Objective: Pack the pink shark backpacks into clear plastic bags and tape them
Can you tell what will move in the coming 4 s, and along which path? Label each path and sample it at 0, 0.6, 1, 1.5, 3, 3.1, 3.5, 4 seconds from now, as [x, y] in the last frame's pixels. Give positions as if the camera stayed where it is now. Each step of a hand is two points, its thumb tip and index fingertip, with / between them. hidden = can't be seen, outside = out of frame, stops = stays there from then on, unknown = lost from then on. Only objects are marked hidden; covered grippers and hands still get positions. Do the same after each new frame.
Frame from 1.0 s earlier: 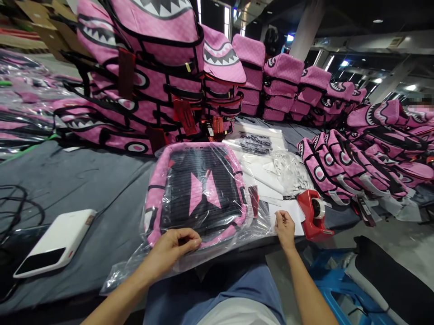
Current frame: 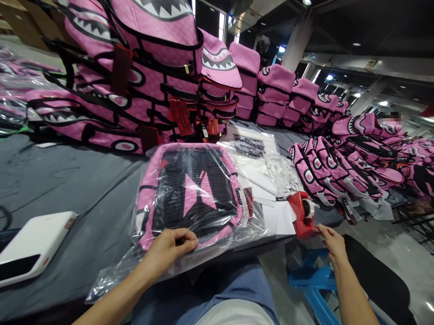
strip of clear tape: [315, 227] [313, 238] [226, 225] [229, 219] hidden hidden hidden hidden
strip of clear tape: hidden hidden hidden hidden [315, 221] [317, 222] [279, 230] [170, 239]
left hand: [200, 241]/[195, 248] [199, 240]/[195, 248] [199, 240]/[195, 248] [197, 241]/[194, 248] [162, 247]/[153, 259] stops
right hand: [317, 224]/[316, 228] [308, 231]/[315, 245] [227, 237]/[235, 233] [227, 224]/[226, 218] [319, 221]/[321, 228] [319, 221]/[321, 228] [281, 227]/[287, 236] [174, 247]/[180, 231]

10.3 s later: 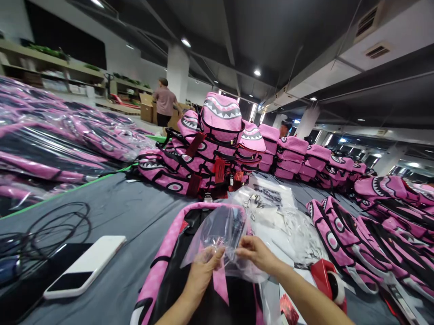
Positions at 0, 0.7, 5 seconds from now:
clear plastic bag: [224, 239] [224, 252] [209, 258]
left hand: [224, 245]/[218, 261] [190, 243]/[197, 235] outside
right hand: [230, 251]/[242, 251] [260, 272]/[253, 266] outside

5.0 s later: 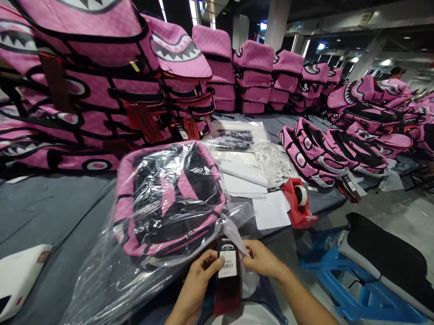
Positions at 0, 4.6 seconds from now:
clear plastic bag: [159, 226] [171, 237]
right hand: [242, 262]/[238, 261] [277, 241]/[276, 245]

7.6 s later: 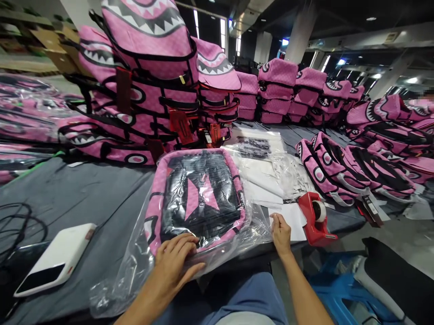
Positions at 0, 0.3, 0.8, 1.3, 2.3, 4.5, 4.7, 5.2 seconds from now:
clear plastic bag: [190, 217] [193, 214] [194, 213] [190, 216] [191, 216] [200, 211] stops
strip of clear tape: hidden hidden hidden [329, 225] [318, 244] hidden hidden hidden
strip of clear tape: hidden hidden hidden hidden hidden [329, 226] [329, 227] [268, 241]
left hand: [200, 259]/[193, 254] [192, 249]/[195, 249] [199, 241]/[197, 249] [199, 238]/[195, 251] [198, 236]/[197, 247] [169, 250]/[171, 256] stops
right hand: [274, 215]/[269, 217] [275, 215]/[269, 218] [268, 212]/[268, 223] [328, 224]/[330, 232] [312, 238]/[319, 253] [328, 224]/[330, 229] [332, 226]/[336, 233] [272, 237]/[277, 248]

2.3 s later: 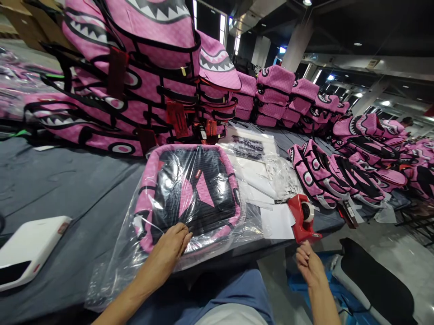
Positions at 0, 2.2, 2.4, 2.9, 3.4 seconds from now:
clear plastic bag: [184, 212] [195, 207] [194, 207] [195, 208] [192, 204]
strip of clear tape: hidden [315, 227] [316, 227] [262, 238] [170, 234]
left hand: [191, 233]/[189, 244] [161, 246]/[161, 252] [160, 249]/[161, 251] [159, 246]/[162, 251] [157, 245]/[162, 252]
right hand: [300, 237]/[305, 250] [314, 224]/[316, 229] [318, 226]/[321, 233] [265, 234]/[269, 245] [175, 241]/[177, 224]

